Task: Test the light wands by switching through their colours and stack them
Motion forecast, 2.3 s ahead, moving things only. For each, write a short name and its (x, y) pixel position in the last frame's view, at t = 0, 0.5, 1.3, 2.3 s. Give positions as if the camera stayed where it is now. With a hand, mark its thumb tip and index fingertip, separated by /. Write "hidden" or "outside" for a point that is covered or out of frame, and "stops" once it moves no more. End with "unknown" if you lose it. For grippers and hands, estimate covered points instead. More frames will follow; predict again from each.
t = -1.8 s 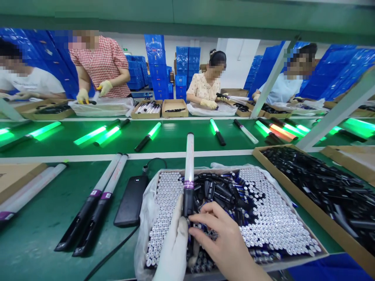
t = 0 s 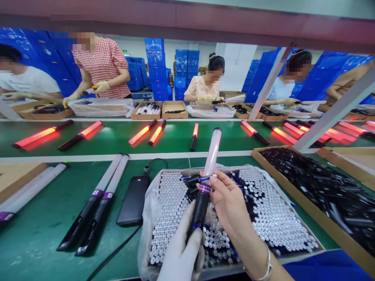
light wand with black handle: (204, 190) (221, 195) (197, 186) (199, 187)
small blue battery: (206, 178) (219, 194) hidden hidden
left hand: (201, 226)/(192, 205) (202, 220)/(204, 208) (192, 214)/(193, 201) (198, 214)/(188, 201)
right hand: (211, 177)/(211, 173) (224, 192)/(225, 186) (202, 222)/(195, 215) (227, 198)/(224, 191)

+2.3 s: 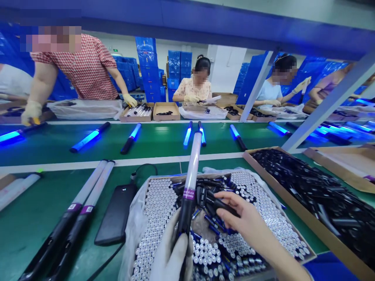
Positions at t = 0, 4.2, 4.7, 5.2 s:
light wand with black handle: (189, 197) (145, 137) (225, 139) (225, 139)
light wand with black handle: (70, 215) (70, 215) (66, 220) (85, 211)
left hand: (186, 229)/(177, 212) (157, 149)/(153, 150) (53, 254)/(58, 233) (79, 274)/(87, 230)

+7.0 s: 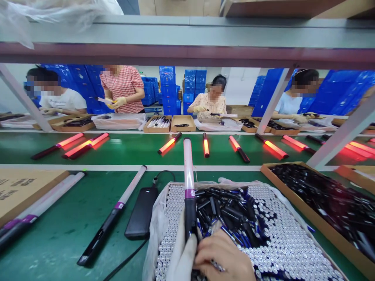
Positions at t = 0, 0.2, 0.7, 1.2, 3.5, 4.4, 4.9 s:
light wand with black handle: (190, 197) (195, 198) (192, 197) hidden (199, 201) (203, 197) (201, 198)
left hand: (188, 229)/(189, 213) (193, 235)/(196, 222) (191, 231)/(192, 219) unknown
right hand: (196, 259)/(194, 267) (213, 236)/(213, 240) (210, 234)/(202, 233) (199, 227)/(195, 223) (204, 239)/(196, 237) (239, 212)/(231, 204) (218, 211)/(215, 196)

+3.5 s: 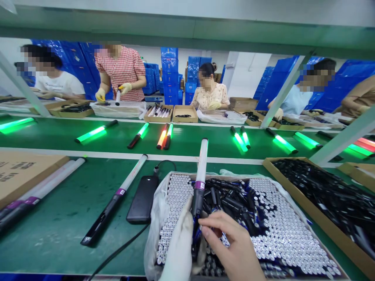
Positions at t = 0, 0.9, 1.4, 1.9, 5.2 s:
light wand with black handle: (118, 197) (118, 197) (118, 197) (118, 197) (160, 185)
left hand: (193, 211)/(193, 205) (210, 214)/(195, 199) (206, 214)/(193, 201) (205, 216)/(194, 201) (157, 207)/(158, 197)
right hand: (204, 227)/(197, 225) (238, 202)/(230, 195) (217, 201)/(214, 186) (224, 195)/(219, 191) (197, 201)/(196, 202)

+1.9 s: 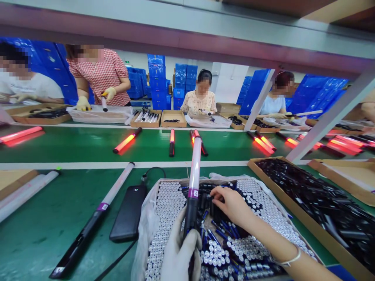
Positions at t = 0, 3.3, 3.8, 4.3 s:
light wand with black handle: (99, 212) (147, 197) (165, 198) (183, 198)
left hand: (197, 225)/(185, 210) (146, 221)/(147, 210) unknown
right hand: (215, 200)/(210, 197) (189, 209)/(188, 210) (189, 258)/(180, 258) (185, 256)/(186, 267)

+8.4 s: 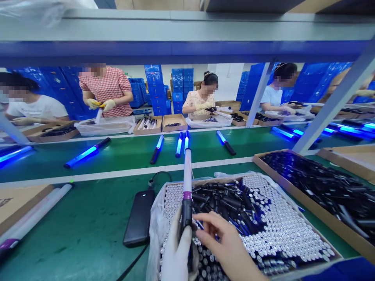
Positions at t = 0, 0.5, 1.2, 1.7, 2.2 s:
black battery cover: hidden hidden hidden (199, 195) (213, 217)
right hand: (201, 230)/(193, 219) (206, 197)/(200, 193) (216, 198)/(208, 193) (201, 198)/(198, 193) (216, 212)/(214, 205)

